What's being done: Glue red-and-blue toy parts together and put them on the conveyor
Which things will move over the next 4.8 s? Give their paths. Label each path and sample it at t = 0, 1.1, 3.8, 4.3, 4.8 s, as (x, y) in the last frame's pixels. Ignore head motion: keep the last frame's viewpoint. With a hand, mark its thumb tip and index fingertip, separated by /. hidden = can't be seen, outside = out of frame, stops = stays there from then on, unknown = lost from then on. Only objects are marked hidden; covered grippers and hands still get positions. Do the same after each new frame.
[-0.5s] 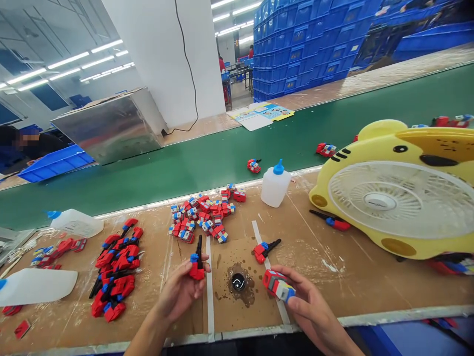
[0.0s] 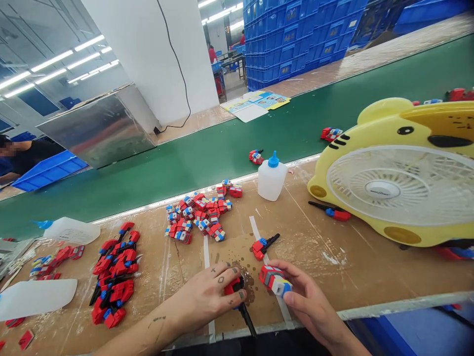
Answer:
red toy arm with black gun: (237, 293) (225, 269) (251, 158) stops
red-and-blue toy robot body: (275, 281) (247, 280) (249, 162) stops
red toy arm with black gun: hidden hidden (131, 332) (222, 303) (238, 296)
red-and-blue toy robot body: hidden hidden hidden (262, 283) (274, 282)
left hand: (233, 295)/(246, 293) (232, 285)/(232, 267) (144, 322)/(151, 310) (216, 308)/(231, 303) (236, 299)/(248, 298)
right hand: (288, 294)/(270, 263) (249, 293)/(241, 267) unknown

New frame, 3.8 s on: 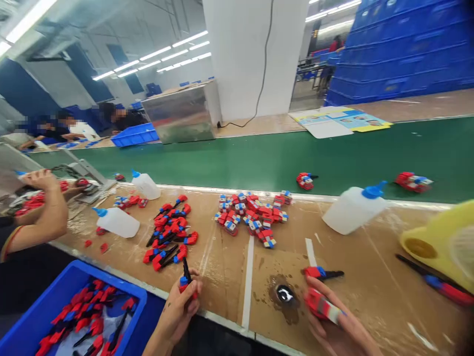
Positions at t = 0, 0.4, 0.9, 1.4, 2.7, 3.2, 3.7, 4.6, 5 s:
red toy arm with black gun: (187, 282) (287, 306) (318, 310) (308, 285) (366, 172) stops
red-and-blue toy robot body: hidden (344, 311) (380, 321) (340, 301) (368, 175) stops
red toy arm with black gun: hidden hidden hidden hidden hidden (178, 253) (208, 265) (296, 315) (286, 290)
red-and-blue toy robot body: hidden hidden hidden hidden (301, 233) (304, 259) (310, 295) (345, 314) (326, 309)
left hand: (197, 280)/(198, 273) (270, 306)/(287, 310) (292, 310)/(304, 316) (286, 298)/(287, 275) (283, 180)/(281, 168) (179, 258)/(180, 245) (203, 273)/(208, 263) (297, 313)/(300, 315) (283, 298)/(294, 286)

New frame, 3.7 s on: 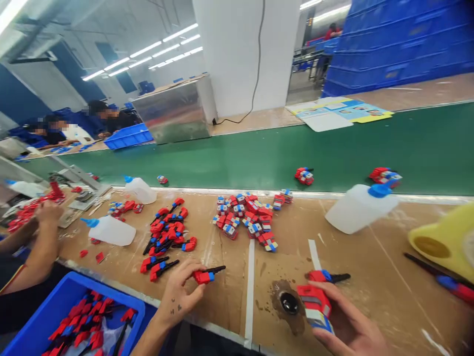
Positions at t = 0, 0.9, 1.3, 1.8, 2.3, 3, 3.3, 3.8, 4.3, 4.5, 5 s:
red toy arm with black gun: (206, 275) (301, 331) (290, 303) (281, 275) (285, 271) (266, 264) (264, 268) (266, 281) (271, 281) (270, 282) (270, 271)
red-and-blue toy robot body: (315, 307) (356, 328) (333, 321) (306, 293) (315, 289) (319, 299) (325, 304) (323, 285) (305, 286) (301, 290) (295, 284)
left hand: (200, 285)/(206, 273) (303, 329)/(306, 330) (287, 312)/(298, 298) (285, 290)/(285, 267) (286, 286)/(287, 260) (263, 274)/(268, 258) (259, 279)/(265, 256) (266, 299)/(267, 268) (279, 298)/(278, 276) (281, 299)/(281, 275) (274, 284)/(272, 257)
right hand: (314, 324)/(315, 287) (361, 346)/(354, 309) (331, 340)/(330, 298) (300, 309)/(307, 280) (312, 307)/(315, 273) (348, 329)/(314, 273) (363, 341)/(316, 280) (348, 294)/(318, 274) (322, 305)/(307, 271) (310, 313)/(306, 276) (290, 299)/(301, 273)

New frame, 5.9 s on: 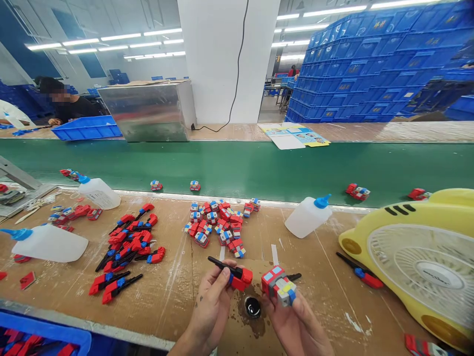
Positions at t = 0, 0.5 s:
red toy arm with black gun: (236, 275) (201, 291)
left hand: (227, 267)/(230, 263) (204, 269)/(207, 276)

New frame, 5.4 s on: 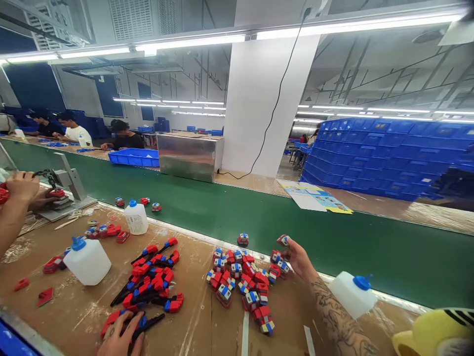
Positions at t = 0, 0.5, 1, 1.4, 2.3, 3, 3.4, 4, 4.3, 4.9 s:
red toy arm with black gun: hidden (140, 328) (141, 329) (143, 329) (197, 355) outside outside outside outside outside
red-and-blue toy robot body: (284, 240) (270, 253) hidden hidden hidden hidden hidden hidden hidden hidden
red-and-blue toy robot body: (243, 239) (243, 239) (253, 243) (255, 246) outside outside outside outside outside outside
right hand: (282, 239)/(279, 239) (271, 246)/(267, 246) (250, 236)/(248, 235) (253, 243)/(251, 244) outside/(320, 348) outside outside outside outside outside

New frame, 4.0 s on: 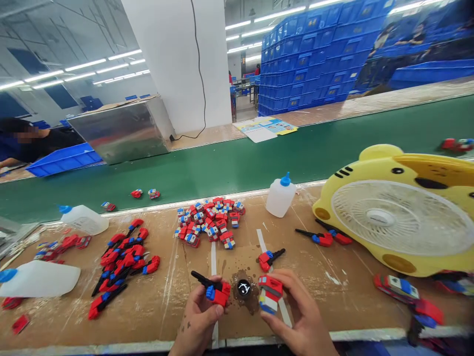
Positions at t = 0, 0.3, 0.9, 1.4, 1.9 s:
red toy arm with black gun: (215, 290) (218, 290) (244, 298) (249, 302) (241, 274)
red-and-blue toy robot body: (270, 294) (271, 292) (279, 286) (280, 284) (275, 280)
left hand: (221, 306)/(217, 278) (219, 306)/(218, 278) (239, 300)/(257, 301) (249, 306)/(256, 305) (245, 292)/(240, 266)
right hand: (264, 313)/(265, 280) (268, 312)/(270, 278) (294, 288)/(283, 284) (294, 286)/(285, 276) (289, 280)/(276, 271)

